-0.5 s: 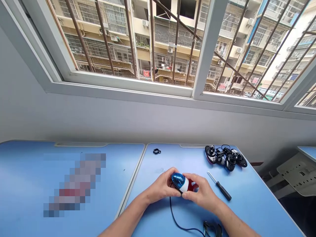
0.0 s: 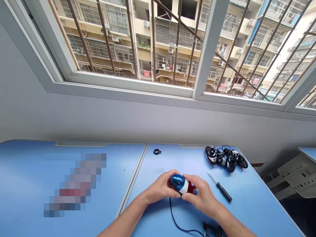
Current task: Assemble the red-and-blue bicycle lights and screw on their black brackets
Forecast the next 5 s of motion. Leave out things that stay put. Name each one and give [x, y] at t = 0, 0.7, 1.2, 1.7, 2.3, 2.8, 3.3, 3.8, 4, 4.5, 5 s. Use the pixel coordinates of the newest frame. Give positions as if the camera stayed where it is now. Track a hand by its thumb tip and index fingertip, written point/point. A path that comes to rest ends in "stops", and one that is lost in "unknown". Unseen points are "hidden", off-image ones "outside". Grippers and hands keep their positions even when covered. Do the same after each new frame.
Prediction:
red, white and blue light cover: [183, 185] [183, 184] [186, 186] [184, 184] [184, 182] [184, 180] [181, 175] [184, 181] [183, 178] [183, 178] [191, 169]
black bicycle light base with wired switch: [178, 189] [178, 189] [180, 190] [179, 188] [179, 186] [179, 184] [177, 180] [179, 185] [177, 183] [177, 183] [180, 181]
left hand: [181, 199]/[180, 183] [181, 197]/[181, 183] [187, 199]/[189, 185] [186, 198]/[188, 184] [187, 195]/[187, 183] [184, 191]/[185, 180] [180, 186]/[180, 177] [183, 194]/[182, 180] [183, 193]/[182, 179] [182, 192]/[183, 178] [180, 195]/[182, 174]
right hand: [184, 197]/[180, 177] [184, 196]/[181, 176] [181, 196]/[178, 176] [184, 192]/[180, 175] [185, 188]/[182, 173] [184, 189]/[184, 168] [183, 191]/[181, 172] [185, 194]/[180, 182] [184, 191]/[180, 177] [184, 189]/[181, 174] [191, 175]/[186, 171]

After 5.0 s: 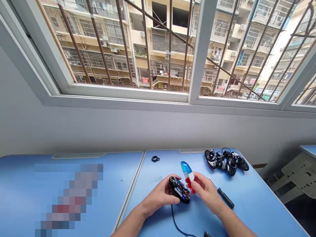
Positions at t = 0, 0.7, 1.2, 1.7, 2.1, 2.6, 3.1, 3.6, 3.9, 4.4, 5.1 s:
red, white and blue light cover: [189, 176] [191, 176] [161, 176] [150, 171] stops
black bicycle light base with wired switch: [179, 190] [180, 204] [182, 215] [180, 215] [180, 215] [180, 215] [180, 215] [181, 214] [182, 212] [182, 214] [182, 209]
left hand: [179, 205]/[182, 181] [177, 221]/[182, 193] outside/[187, 205] outside/[186, 207] outside/[184, 205] [171, 233]/[184, 202] outside/[185, 202] outside/[185, 204] stops
right hand: [190, 182]/[185, 178] [196, 172]/[190, 177] [167, 168]/[169, 177] [157, 168]/[155, 172] [158, 168]/[158, 169] [195, 182]/[192, 175] [199, 182]/[193, 183] [176, 166]/[173, 169] [156, 162]/[158, 162] [164, 165]/[156, 158] [158, 172]/[160, 174]

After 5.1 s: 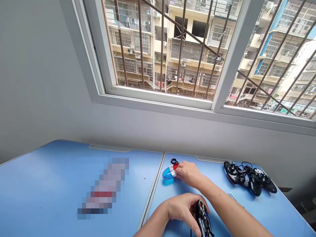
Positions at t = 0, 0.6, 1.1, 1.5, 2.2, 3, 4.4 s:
black bicycle light base with wired switch: [204, 220] [204, 222] [202, 194] [200, 195] [203, 194] [204, 197] [203, 202]
small blue battery: hidden hidden [203, 189] [202, 191] [204, 189] [204, 192] [207, 200]
left hand: outside/[207, 216] outside/[207, 215] [202, 208]/[202, 185] [195, 180]/[201, 181] [198, 202]/[201, 181] [197, 206]/[203, 189] [202, 229]/[201, 177]
right hand: [177, 175]/[178, 177] [175, 175]/[175, 175] [203, 206]/[199, 185] [201, 209]/[197, 185] [208, 206]/[203, 186] [209, 209]/[204, 189] [212, 200]/[204, 193]

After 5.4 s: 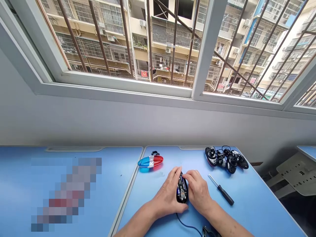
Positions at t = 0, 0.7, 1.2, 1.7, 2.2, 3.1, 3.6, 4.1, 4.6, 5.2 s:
black bicycle light base with wired switch: [182, 188] [183, 190] [184, 193] [184, 194] stops
left hand: [182, 207]/[183, 167] [183, 210]/[185, 168] [183, 215]/[187, 170] [184, 216]/[189, 171] [184, 215]/[188, 171] [183, 216]/[187, 170] [183, 215]/[187, 171] [183, 217]/[188, 171] [183, 219]/[190, 172] [183, 219]/[190, 172]
right hand: [190, 181]/[181, 179] [191, 179]/[185, 180] [192, 178]/[187, 182] [192, 178]/[188, 183] [194, 181]/[185, 181] [189, 181]/[185, 182] [192, 180]/[185, 182] [192, 180]/[187, 183] stops

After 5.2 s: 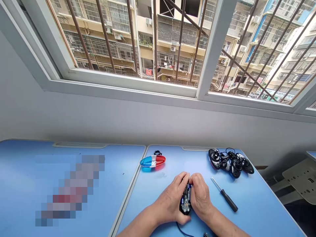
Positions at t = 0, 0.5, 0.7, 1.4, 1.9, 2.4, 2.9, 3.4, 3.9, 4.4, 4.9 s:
black bicycle light base with wired switch: [186, 198] [186, 199] [186, 198] [186, 194] [187, 195] [188, 197] [187, 200] [187, 201] [187, 198] [187, 194] [185, 189]
small blue battery: [190, 194] [189, 193] [190, 192] [190, 187] [196, 176] [155, 160] [147, 163] [148, 164] [147, 166] [150, 163] [150, 163]
left hand: [184, 221]/[193, 174] [185, 221]/[194, 174] [184, 221]/[194, 173] [185, 219]/[191, 172] [192, 220]/[193, 173] [192, 220]/[195, 175] [193, 218]/[198, 186] [195, 218]/[197, 188] [193, 221]/[196, 180] [191, 221]/[190, 169] [180, 210]/[188, 171]
right hand: [195, 184]/[189, 187] [194, 184]/[189, 188] [196, 185]/[190, 187] [189, 187]/[189, 182] [196, 171]/[194, 166] [157, 161]/[154, 163] [150, 164]/[150, 165] [150, 164]/[150, 166] [153, 162]/[152, 162] [189, 168]/[184, 164] [192, 177]/[189, 171]

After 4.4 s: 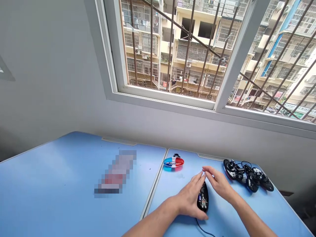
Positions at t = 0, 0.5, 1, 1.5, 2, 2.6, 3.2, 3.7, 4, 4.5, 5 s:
black bicycle light base with wired switch: [203, 197] [201, 192] [201, 185] [200, 189] [198, 193] [199, 195] [200, 195] [201, 196] [201, 195] [202, 197] [203, 200]
left hand: [206, 224]/[206, 174] [196, 211]/[204, 175] [194, 192]/[198, 174] [199, 204]/[196, 173] [200, 209]/[194, 171] [203, 217]/[195, 174] [201, 212]/[196, 176] [202, 212]/[199, 174] [202, 211]/[202, 175] [204, 214]/[205, 178] [206, 217]/[207, 180]
right hand: [205, 171]/[200, 168] [208, 181]/[204, 176] [211, 185]/[211, 193] [208, 195]/[205, 188] [205, 206]/[199, 186] [204, 204]/[199, 185] [207, 189]/[199, 184] [206, 188]/[198, 182] [206, 186]/[198, 183] [205, 183]/[200, 183] [206, 184]/[201, 186]

